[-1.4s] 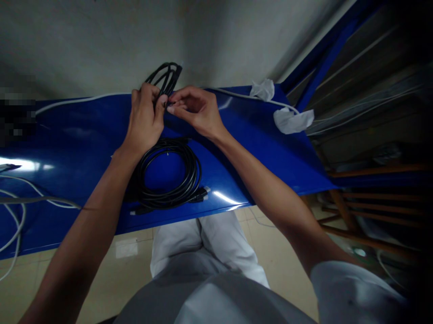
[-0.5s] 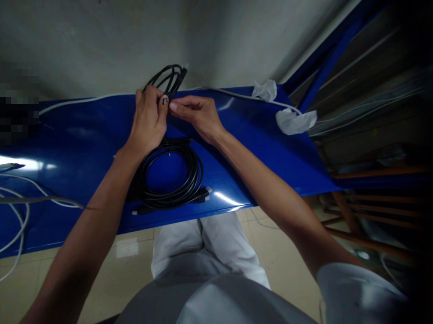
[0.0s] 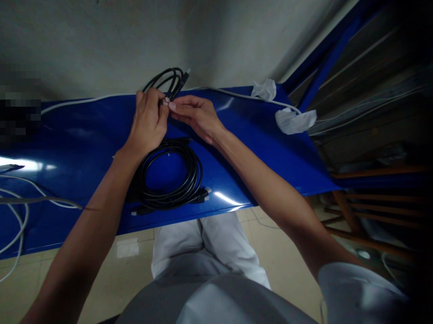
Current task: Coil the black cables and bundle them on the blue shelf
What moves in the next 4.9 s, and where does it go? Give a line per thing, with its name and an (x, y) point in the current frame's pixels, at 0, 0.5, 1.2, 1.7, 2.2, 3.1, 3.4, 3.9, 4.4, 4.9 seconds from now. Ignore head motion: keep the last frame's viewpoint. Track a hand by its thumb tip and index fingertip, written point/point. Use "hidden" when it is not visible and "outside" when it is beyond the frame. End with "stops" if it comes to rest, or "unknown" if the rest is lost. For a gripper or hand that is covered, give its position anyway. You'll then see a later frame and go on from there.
coiled black cable: (163, 92) (163, 92) (167, 95) (163, 98) (162, 98) (161, 99) (160, 99) (158, 107) stops
left hand: (172, 102)/(169, 103) (174, 103)/(171, 104) (183, 94)/(178, 96) unknown
right hand: (171, 104)/(175, 104) (170, 104)/(178, 105) (171, 100)/(182, 109) (173, 102)/(182, 108) (170, 105)/(179, 109) (163, 117)/(179, 89) (165, 120)/(180, 78) (166, 126)/(169, 125) (169, 122)/(172, 124) (172, 123)/(172, 124)

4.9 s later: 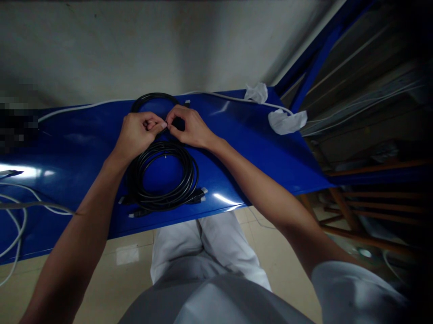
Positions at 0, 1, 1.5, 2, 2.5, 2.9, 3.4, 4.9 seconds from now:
left hand: (167, 124)/(164, 128) (167, 127)/(164, 126) (164, 126)/(163, 125) (163, 128)/(163, 128) (162, 127)/(164, 128) (165, 129)/(164, 129) (165, 126)/(164, 121) (166, 104)/(169, 102)
right hand: (168, 126)/(168, 127) (165, 123)/(168, 126) (167, 123)/(168, 126) (165, 123)/(167, 124) (168, 127)/(166, 126) (170, 127)/(167, 127) (169, 128)/(167, 127) (154, 116)/(165, 112)

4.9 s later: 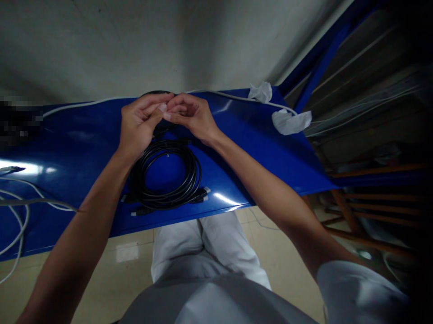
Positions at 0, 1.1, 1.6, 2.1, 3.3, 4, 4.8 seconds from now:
coiled black cable: (158, 110) (156, 108) (163, 106) (167, 112) (168, 153) stops
left hand: (170, 102)/(173, 100) (163, 124)/(171, 119) (151, 107)/(165, 107) (155, 129)/(185, 120) (166, 111)/(165, 101) (171, 123)/(168, 114) (175, 129)/(164, 116)
right hand: (158, 114)/(168, 110) (188, 92)/(196, 97) (189, 90)/(195, 95) (183, 90)/(188, 92) (179, 122)/(179, 122) (168, 114)/(173, 114) (164, 123)/(168, 118)

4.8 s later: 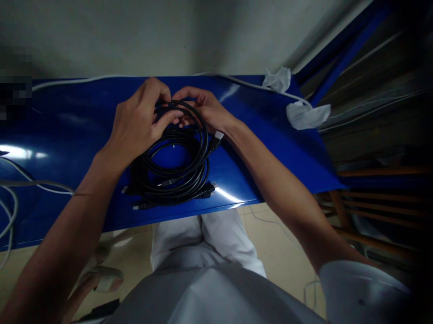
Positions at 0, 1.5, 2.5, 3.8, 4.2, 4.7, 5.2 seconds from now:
left hand: (182, 116)/(170, 100) (177, 116)/(175, 112) (179, 119)/(179, 115) (180, 119)/(179, 116) (181, 115)/(179, 115) (177, 107)/(173, 112) (174, 108)/(174, 110)
right hand: (170, 108)/(174, 103) (174, 117)/(178, 108) (170, 113)/(183, 116) (175, 106)/(177, 109) (174, 112)/(178, 112) (172, 116)/(178, 117) (172, 100)/(178, 109)

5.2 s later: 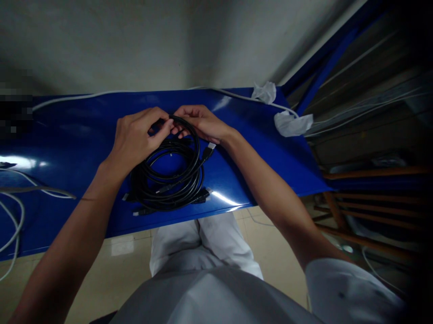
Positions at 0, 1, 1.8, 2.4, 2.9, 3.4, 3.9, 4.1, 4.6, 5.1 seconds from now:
coiled black cable: (170, 148) (170, 149) (170, 150) (170, 149) (170, 148) (170, 149) (169, 157) (169, 165) (170, 174) (169, 171)
left hand: (171, 122)/(171, 122) (170, 120)/(178, 115) (167, 119)/(176, 111) (167, 119)/(176, 118) (167, 121)/(175, 119) (171, 125)/(176, 117) (171, 125)/(174, 125) (172, 136)/(174, 133) (174, 144)/(173, 145) (156, 107)/(156, 125)
right hand: (169, 115)/(175, 121) (175, 115)/(175, 116) (172, 113)/(174, 115) (172, 114)/(176, 113) (172, 114)/(174, 111) (172, 117)/(174, 109) (167, 125)/(172, 118) (168, 135)/(171, 127) (167, 157)/(173, 142) (169, 154)/(162, 144)

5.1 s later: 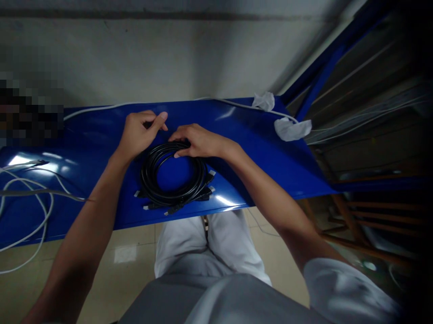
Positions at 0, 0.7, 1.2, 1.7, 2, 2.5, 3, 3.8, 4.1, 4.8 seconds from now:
coiled black cable: (176, 172) (220, 143) (226, 143) stops
stack of coiled black cables: (174, 178) (217, 149) (223, 148) stops
left hand: (167, 114)/(166, 130) (154, 111)/(155, 125) (162, 116)/(161, 128) (148, 108)/(145, 112) (149, 109)/(147, 113) stops
right hand: (176, 156)/(170, 147) (215, 133)/(207, 124) (235, 102)/(231, 111) (246, 88)/(242, 111) stops

